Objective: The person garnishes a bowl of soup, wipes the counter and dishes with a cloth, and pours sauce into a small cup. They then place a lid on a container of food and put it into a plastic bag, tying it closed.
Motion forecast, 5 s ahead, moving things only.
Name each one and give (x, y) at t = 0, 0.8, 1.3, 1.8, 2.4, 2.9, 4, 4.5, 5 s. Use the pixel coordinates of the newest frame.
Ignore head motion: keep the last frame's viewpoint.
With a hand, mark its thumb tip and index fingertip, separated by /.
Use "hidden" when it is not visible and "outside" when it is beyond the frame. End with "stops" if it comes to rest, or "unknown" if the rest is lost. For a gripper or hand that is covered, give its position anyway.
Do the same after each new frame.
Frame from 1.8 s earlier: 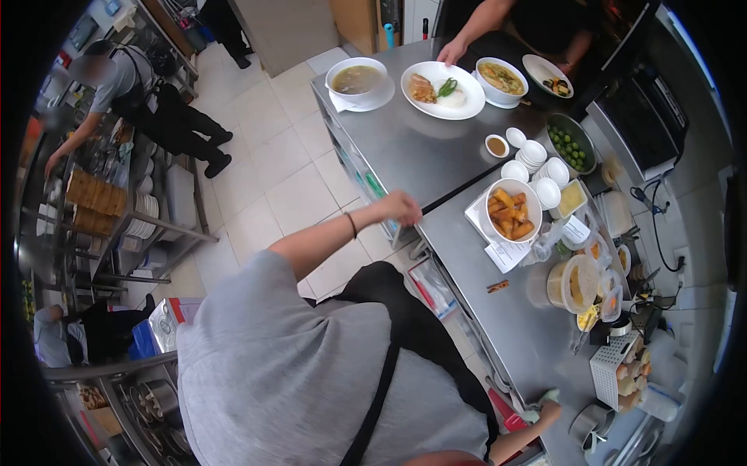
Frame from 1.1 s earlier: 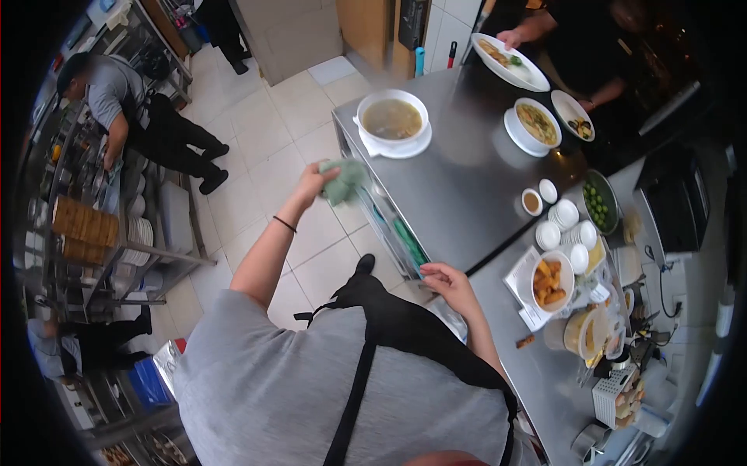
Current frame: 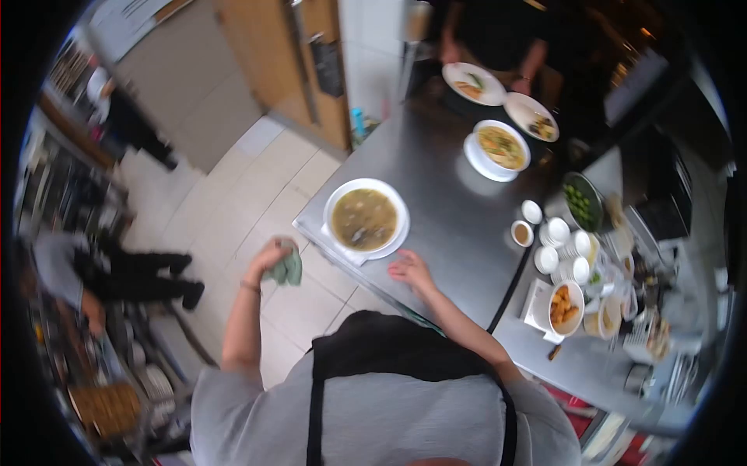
green cloth: (285, 264) (350, 263) (376, 246) (388, 251) (562, 429) (594, 379) (627, 372) stops
white bowl of soup on a saucer: (364, 219) (376, 206) (396, 184) (405, 178) stops
white paper tub of fried food: (565, 309) (565, 309) (565, 309) (565, 309) (565, 309) (565, 309) (540, 298) (586, 363) (596, 364)
left hand: (295, 249)/(298, 249) (354, 228)/(355, 230) (379, 207)/(379, 208) (395, 218)/(397, 219) (556, 447)/(563, 444) (592, 398)/(593, 396) (543, 305)/(537, 296) (592, 357)/(590, 352) (605, 355)/(596, 353)
right hand: (396, 260)/(398, 249) (418, 281)/(415, 276) (437, 303)/(436, 297) (474, 357)/(475, 350) (575, 429)/(573, 419) (583, 382)/(591, 372) unknown

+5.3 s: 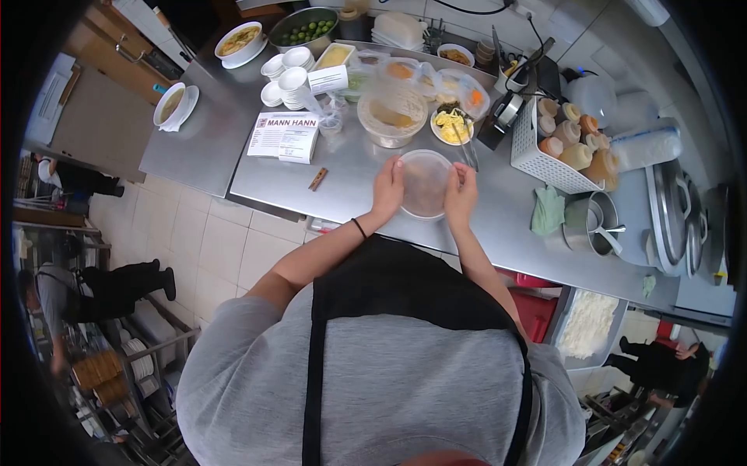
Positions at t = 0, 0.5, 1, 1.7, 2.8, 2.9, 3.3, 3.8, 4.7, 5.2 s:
large clear plastic bag: hidden hidden hidden hidden hidden hidden hidden hidden (339, 223) (304, 279)
left hand: (401, 161)/(400, 156) (415, 145)/(413, 157) (490, 139)/(487, 139) (490, 130)/(484, 124) (389, 169)/(381, 162) (378, 171)/(371, 165) (292, 238)/(290, 237) (272, 283)/(268, 281) (323, 330)/(323, 330) (313, 292)/(313, 295)
right hand: (453, 167)/(455, 164) (448, 152)/(448, 166) (505, 121)/(501, 122) (470, 221)/(471, 220) (440, 208)/(445, 189) (448, 216)/(453, 204) (540, 216)/(539, 211) (339, 220)/(337, 213) (344, 219)/(345, 218) (316, 294)/(311, 283)

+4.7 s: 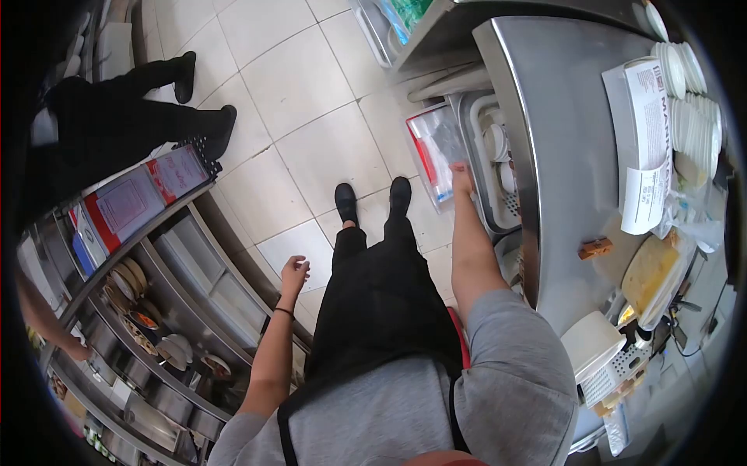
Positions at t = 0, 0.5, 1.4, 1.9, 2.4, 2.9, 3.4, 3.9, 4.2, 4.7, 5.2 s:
white paper tub of fried food: (591, 346) (591, 346) (591, 346) (591, 346) (591, 346) (591, 346) (591, 346) (591, 346) (592, 350) (638, 359) (586, 314)
round translucent plastic lid: (595, 364) (595, 364) (595, 364) (595, 364) (595, 364) (595, 364) (595, 364) (595, 364) (597, 364) (638, 377) (590, 319)
large clear plastic bag: (441, 157) (365, 223) outside outside (504, 425) (498, 378) (514, 440) (506, 424) (508, 415) (567, 441) (601, 369)
left hand: (308, 259)/(305, 255) (360, 255)/(353, 252) unknown
right hand: (453, 162)/(453, 161) (373, 288)/(383, 269) outside outside (539, 450)/(544, 431) (545, 399)/(549, 407) outside (507, 443)/(509, 427) (579, 431)/(589, 419) (627, 442)/(639, 430) (631, 380)/(643, 365)

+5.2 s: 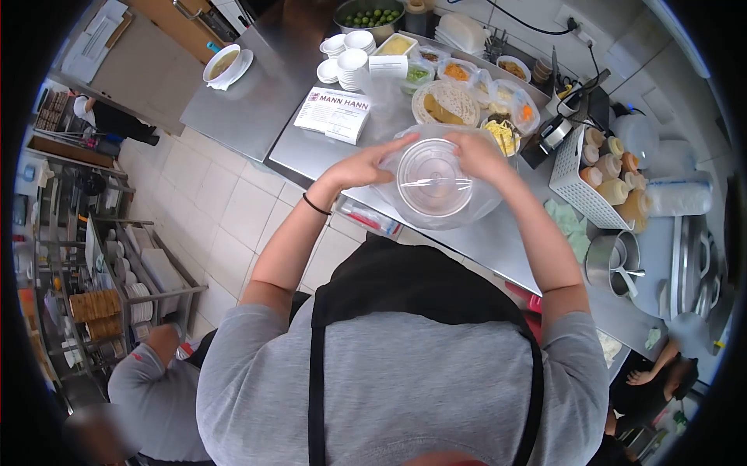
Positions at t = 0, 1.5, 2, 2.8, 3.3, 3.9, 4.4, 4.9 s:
white paper tub of fried food: (435, 181) (417, 165) (412, 173) (281, 24) (307, 19) (307, 19) hidden hidden
round translucent plastic lid: (435, 178) (408, 159) hidden hidden hidden hidden hidden hidden
large clear plastic bag: (441, 181) (411, 156) (426, 168) (275, 19) (318, 6) (318, 6) (318, 6) hidden
small white order slip: (388, 66) (397, 145) hidden hidden hidden hidden hidden hidden
small clear sauce cup with lid: hidden hidden hidden hidden hidden hidden (502, 63) (240, 423)
left hand: (392, 175)/(416, 134) (346, 112)/(360, 90) (399, 115)/(413, 80) outside/(248, 1) (234, 32)/(231, 27) (207, 69)/(206, 68) (323, 188)/(318, 165) (248, 449)/(209, 425)
right hand: (455, 152)/(448, 139) (438, 160)/(443, 139) (421, 111)/(413, 99) (583, 144)/(586, 141) (625, 107)/(624, 106) (632, 106)/(634, 98) (513, 83)/(480, 39) (244, 411)/(226, 407)

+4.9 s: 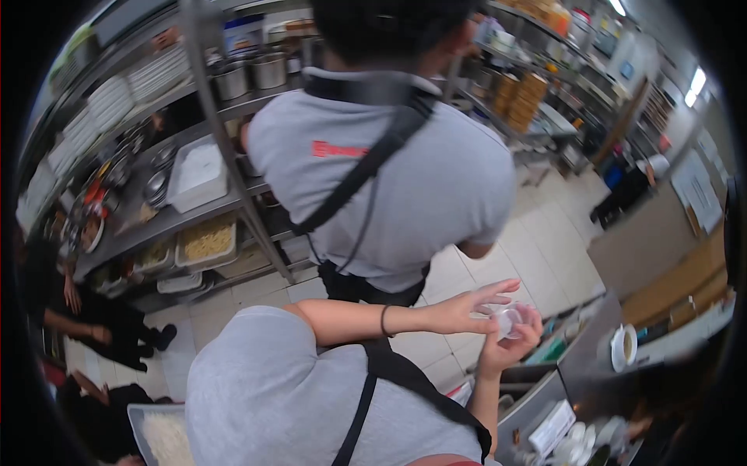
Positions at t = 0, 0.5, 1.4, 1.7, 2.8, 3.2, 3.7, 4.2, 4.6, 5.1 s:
small clear sauce cup with lid: (504, 319) (244, 219) (169, 142) (196, 112) (305, 47) stops
long metal sauce spoon: hidden hidden (325, 47) (332, 35) (354, 40) (360, 35) (313, 22) (333, 24) (353, 44) (354, 31)
left hand: (499, 324)/(518, 281) (208, 220)/(230, 197) (150, 141)/(165, 131) (179, 108)/(196, 104) (307, 42)/(305, 41) (300, 38)/(308, 39) (298, 41)/(303, 43) stops
right hand: (496, 317)/(524, 323) (315, 282)/(330, 235) (326, 37)/(341, 40) (340, 22)/(345, 23) (375, 22)/(373, 23) (390, 20)/(387, 21) outside/(325, 1) outside/(347, 3) (371, 27)/(369, 29) (388, 15)/(385, 16)

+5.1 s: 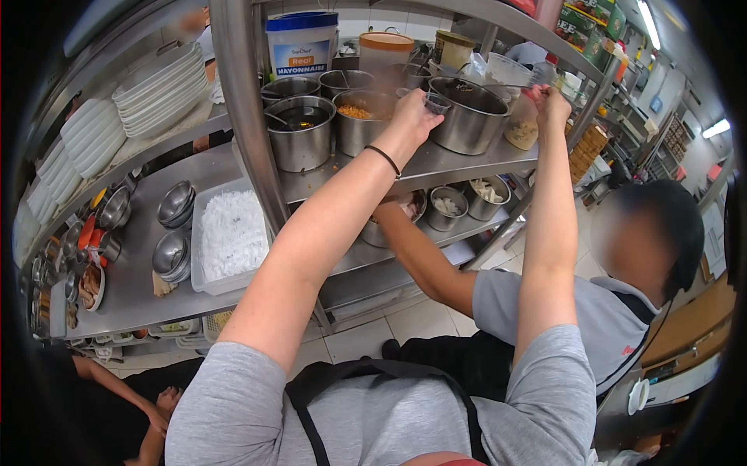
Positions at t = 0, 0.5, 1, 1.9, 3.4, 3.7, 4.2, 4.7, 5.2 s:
small clear sauce cup with lid: (438, 104) (436, 103) (437, 105) outside outside hidden hidden outside outside
long metal sauce spoon: (493, 85) (477, 71) (494, 90) hidden hidden hidden hidden hidden hidden
left hand: (426, 89)/(430, 90) (428, 89)/(430, 88) (425, 90)/(429, 89) (428, 439)/(442, 437) outside outside unknown
right hand: (549, 83)/(543, 81) (523, 37)/(513, 37) (537, 63)/(529, 65) (422, 456)/(448, 447) unknown

